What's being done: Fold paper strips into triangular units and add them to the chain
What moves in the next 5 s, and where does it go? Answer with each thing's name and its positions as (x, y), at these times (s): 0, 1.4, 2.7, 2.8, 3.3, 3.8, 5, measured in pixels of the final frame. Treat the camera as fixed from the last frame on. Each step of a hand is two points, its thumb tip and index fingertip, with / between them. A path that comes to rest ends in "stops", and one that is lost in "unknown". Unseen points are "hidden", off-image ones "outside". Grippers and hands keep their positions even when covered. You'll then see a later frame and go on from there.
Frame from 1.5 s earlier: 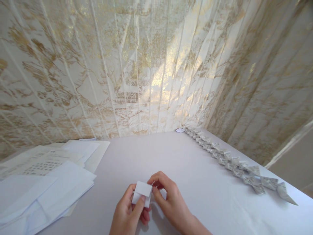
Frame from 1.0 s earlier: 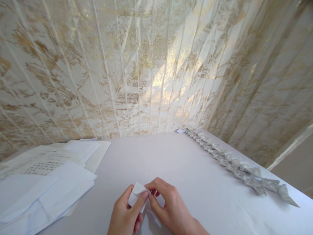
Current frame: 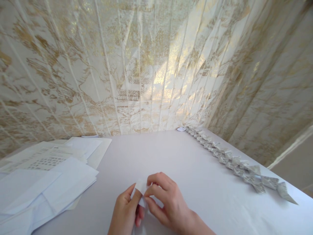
small folded white paper: (141, 192) (144, 177) (145, 188) (144, 187) (144, 190) stops
left hand: (144, 183)/(146, 196) (137, 178)/(138, 183) (141, 195)/(143, 198) (139, 193)/(141, 199) (136, 187)/(136, 193) (133, 188)/(137, 188) (135, 192)/(149, 180)
right hand: (150, 193)/(148, 199) (164, 168)/(160, 164) (150, 196)/(142, 192) (150, 193)/(145, 195) (150, 184)/(151, 186) (157, 184)/(150, 183) (156, 185)/(151, 181)

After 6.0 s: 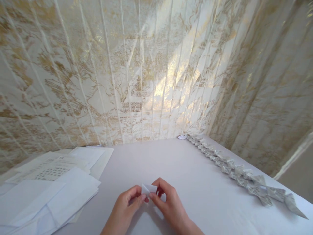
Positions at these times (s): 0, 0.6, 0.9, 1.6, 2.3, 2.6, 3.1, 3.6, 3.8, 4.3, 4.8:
small folded white paper: (148, 189) (152, 205) (150, 202) (149, 198) (150, 199) (150, 199) (150, 199) (151, 201) (151, 200) (149, 200) (150, 195)
left hand: (146, 193)/(146, 202) (140, 209)/(144, 212) (144, 207)/(144, 215) (142, 197)/(143, 203) (141, 198)/(144, 201) (140, 198)/(145, 200) (138, 199)/(152, 195) (138, 199)/(152, 196) (137, 200)/(152, 196) (147, 201)/(150, 201) (148, 201)/(150, 200)
right hand: (151, 193)/(152, 197) (157, 206)/(148, 203) (158, 204)/(152, 203) (157, 196)/(155, 201) (158, 196)/(156, 201) (160, 199)/(155, 198) (161, 201)/(154, 197) (159, 202)/(154, 197) (164, 203)/(154, 197) (154, 202)/(147, 201) (155, 197)/(150, 200)

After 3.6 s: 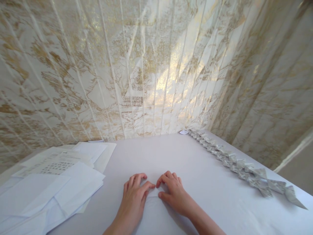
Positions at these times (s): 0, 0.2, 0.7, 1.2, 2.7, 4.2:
left hand: (142, 191)/(155, 188) (141, 192)/(155, 188) (151, 193)/(153, 193) (152, 192)/(153, 192) (155, 192)/(152, 203) (151, 192)/(151, 189)
right hand: (163, 194)/(157, 189) (167, 195)/(158, 189) (158, 194)/(151, 193) (158, 189)/(153, 191) (152, 188)/(155, 196) (156, 184)/(151, 181)

